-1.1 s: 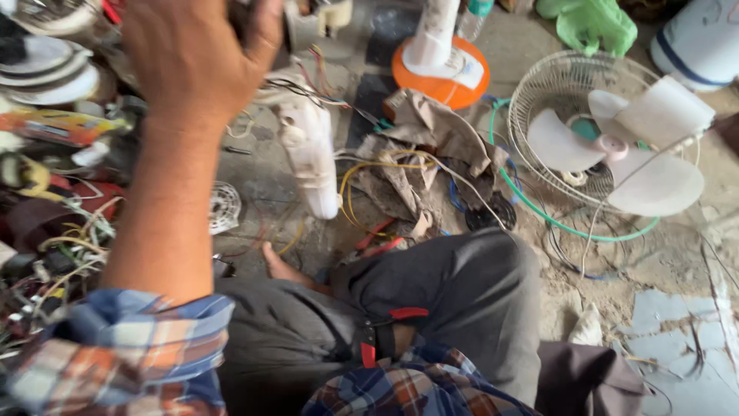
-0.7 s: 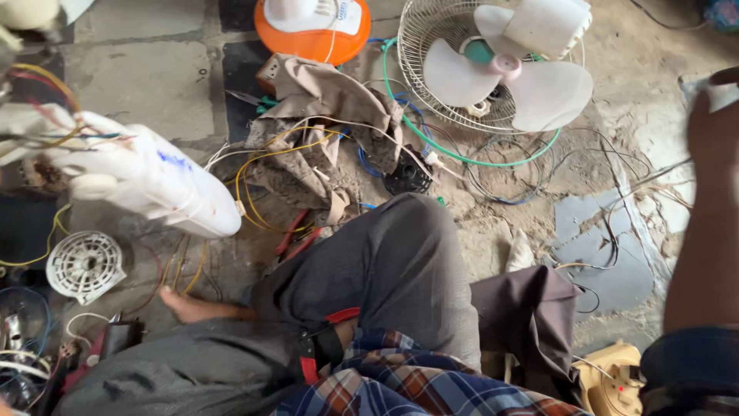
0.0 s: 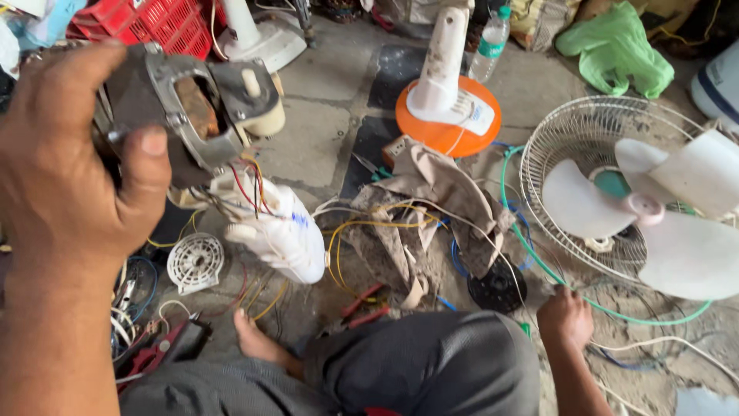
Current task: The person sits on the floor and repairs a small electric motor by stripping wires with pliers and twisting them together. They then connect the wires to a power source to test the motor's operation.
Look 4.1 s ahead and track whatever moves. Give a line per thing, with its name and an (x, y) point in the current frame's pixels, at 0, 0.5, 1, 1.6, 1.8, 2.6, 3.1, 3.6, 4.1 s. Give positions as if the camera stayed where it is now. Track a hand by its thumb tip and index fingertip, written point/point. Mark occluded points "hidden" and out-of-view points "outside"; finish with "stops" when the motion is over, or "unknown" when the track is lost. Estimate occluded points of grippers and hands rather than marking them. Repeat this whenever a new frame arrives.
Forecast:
fan motor on white plastic neck: (191, 139) (186, 131) (181, 135) (204, 175) (220, 158) (222, 158) (183, 158) (188, 157) (245, 139)
white power cord with plug: (566, 318) (450, 198) (487, 209) (465, 254) (473, 271) (504, 212) (492, 170) (482, 165) (470, 177)
dirty beige rag: (427, 214) (427, 214) (395, 235) (385, 267) (392, 284) (420, 271) stops
left hand: (150, 153)/(104, 89) (161, 158)/(105, 92) (170, 146)/(107, 71) (273, 251)/(208, 219) (281, 229)/(259, 211) (287, 217)/(254, 190) (291, 224)/(267, 209) (297, 223)/(275, 211) (293, 222)/(267, 193)
right hand: (550, 295)/(558, 287) (416, 194)/(417, 185) (423, 183)/(425, 174) (417, 270)/(411, 248) (418, 279)/(411, 271) (468, 185)/(466, 177) (456, 172)/(449, 169) (450, 174)/(448, 170) (431, 202)/(436, 180)

